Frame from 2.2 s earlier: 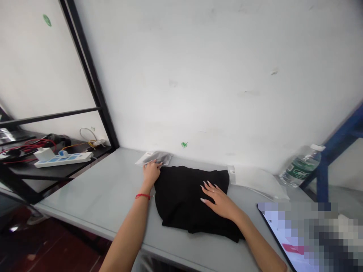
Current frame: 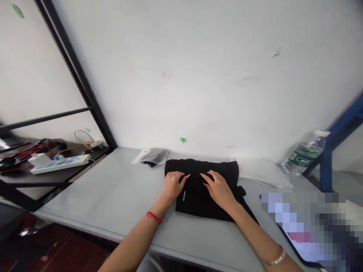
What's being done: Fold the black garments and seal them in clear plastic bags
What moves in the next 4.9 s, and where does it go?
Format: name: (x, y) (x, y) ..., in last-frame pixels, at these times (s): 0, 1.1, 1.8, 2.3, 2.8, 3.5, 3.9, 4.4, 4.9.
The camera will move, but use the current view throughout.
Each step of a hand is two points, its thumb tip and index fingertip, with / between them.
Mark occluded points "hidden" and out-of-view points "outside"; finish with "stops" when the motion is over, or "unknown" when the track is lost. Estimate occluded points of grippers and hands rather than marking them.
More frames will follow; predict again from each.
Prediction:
black garment: (199, 176) (204, 175) (202, 171) (202, 172) (206, 176) (203, 173) (204, 173) (209, 173) (213, 175)
left hand: (186, 175)/(185, 176) (201, 171)/(199, 164) (180, 162)/(184, 157) (174, 168)/(179, 172) (210, 189)/(208, 172) (178, 164)/(170, 168) (181, 169)/(173, 162) (195, 164)/(192, 157) (206, 188)/(204, 169)
right hand: (206, 182)/(201, 174) (217, 174)/(220, 164) (225, 167)/(221, 163) (232, 178)/(228, 179) (218, 173)/(217, 168) (199, 190)/(192, 177) (194, 196)/(188, 180) (199, 183)/(199, 166) (207, 175)/(204, 170)

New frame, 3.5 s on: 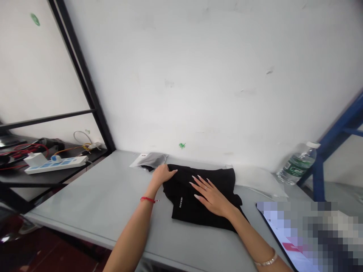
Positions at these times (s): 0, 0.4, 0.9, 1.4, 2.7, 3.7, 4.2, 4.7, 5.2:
black garment: (201, 180) (202, 179) (207, 180) (211, 182) (212, 181) (222, 182) stops
left hand: (176, 170)/(169, 173) (179, 174)/(172, 167) (193, 169)/(191, 163) (204, 194)/(202, 176) (208, 219)/(203, 173) (266, 199)/(241, 172) (256, 197)/(237, 171) (233, 204)/(224, 179) (223, 189)/(213, 174)
right hand: (197, 197)/(190, 183) (191, 202)/(186, 186) (197, 190)/(197, 172) (205, 181)/(203, 177) (196, 201)/(201, 176) (226, 190)/(221, 176) (239, 200)/(237, 177) (231, 204)/(220, 178) (218, 206)/(211, 178)

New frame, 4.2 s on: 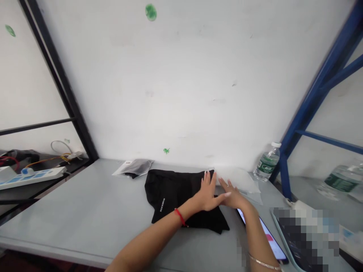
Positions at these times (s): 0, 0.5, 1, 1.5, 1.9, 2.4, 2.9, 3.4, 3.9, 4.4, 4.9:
black garment: (202, 184) (202, 183) (203, 183) (204, 183) (206, 182) (227, 171) (241, 168) (219, 169) (191, 187) (188, 191) (185, 195)
clear plastic bag: hidden hidden hidden hidden hidden (247, 182) (233, 181) (205, 169) (191, 173) (187, 174) (189, 176)
left hand: (229, 195)/(215, 173) (211, 205)/(205, 181) (203, 191)/(195, 178) (200, 185)/(194, 173) (204, 192)/(202, 177) (214, 188)/(211, 176) (218, 179)/(220, 181) (192, 169)/(194, 171) (181, 181)/(185, 174) (179, 175)/(181, 183) (179, 172)/(177, 184)
right hand: (219, 200)/(218, 179) (211, 204)/(202, 181) (199, 208)/(193, 181) (202, 198)/(197, 179) (206, 195)/(200, 176) (233, 183)/(227, 163) (244, 181)/(246, 161) (228, 182)/(222, 163) (207, 199)/(188, 180) (202, 199)/(182, 187) (202, 204)/(180, 193)

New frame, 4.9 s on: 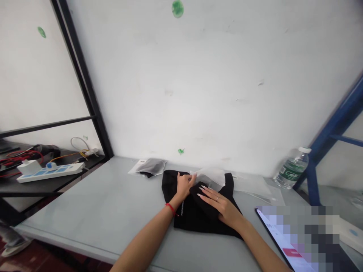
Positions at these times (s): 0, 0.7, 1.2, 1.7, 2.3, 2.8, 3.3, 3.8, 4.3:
black garment: (204, 198) (215, 193) (214, 190) (213, 188) (213, 189) (212, 188) (211, 186) (209, 188) (201, 176)
clear plastic bag: (209, 178) (211, 178) (211, 180) (210, 180) (209, 181) (210, 182) (211, 180) (208, 185) (201, 175)
left hand: (196, 173)/(194, 186) (208, 187)/(211, 191) (208, 186)/(211, 190) (206, 185)/(210, 187) (205, 183)/(208, 186) (209, 185)/(213, 186) (204, 183)/(210, 182) (200, 199)/(210, 185) (187, 172)/(196, 170)
right hand: (223, 208)/(200, 195) (223, 198)/(216, 181) (214, 194)/(210, 185) (216, 197)/(208, 186) (219, 202)/(209, 184) (217, 191)/(209, 182) (209, 192)/(204, 182) (211, 205)/(210, 182) (216, 188)/(219, 173)

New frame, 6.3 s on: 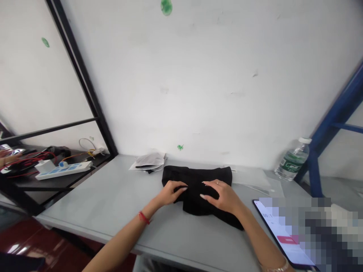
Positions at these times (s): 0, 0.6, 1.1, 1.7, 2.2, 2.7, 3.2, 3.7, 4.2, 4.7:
black garment: (196, 187) (198, 188) (195, 189) (202, 189) (201, 199) (200, 191) (201, 193) (199, 194) (196, 195) (196, 196)
pile of black garments: (204, 203) (204, 203) (204, 203) (203, 201) (206, 214) (202, 218) stops
left hand: (185, 189)/(189, 189) (181, 178)/(183, 183) (182, 180)/(181, 180) (202, 199)/(203, 183) (202, 217)/(202, 203) (185, 179)/(180, 176) (178, 180)/(181, 177) (174, 187)/(178, 181) (165, 196)/(173, 193) (159, 185)/(158, 184)
right hand: (203, 195)/(202, 183) (220, 186)/(221, 190) (208, 185)/(205, 178) (207, 194)/(209, 181) (213, 194)/(210, 191) (217, 185)/(220, 180) (230, 193)/(227, 190) (218, 188)/(225, 201) (188, 206)/(186, 185) (186, 209)/(181, 192)

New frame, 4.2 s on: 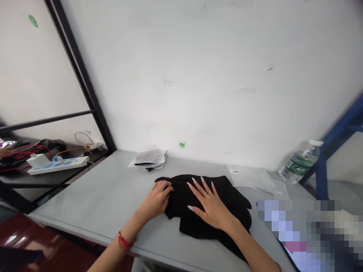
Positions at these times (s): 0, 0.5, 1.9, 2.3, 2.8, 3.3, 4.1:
black garment: (200, 196) (199, 196) (205, 195) (213, 197) (217, 201) (217, 200) (214, 197)
left hand: (166, 196)/(175, 193) (161, 184)/(158, 182) (173, 190)/(179, 176) (180, 204)/(198, 183) (194, 223)/(218, 203) (186, 219)/(202, 209) (200, 199)/(202, 181)
right hand: (192, 207)/(189, 185) (189, 210)/(183, 192) unknown

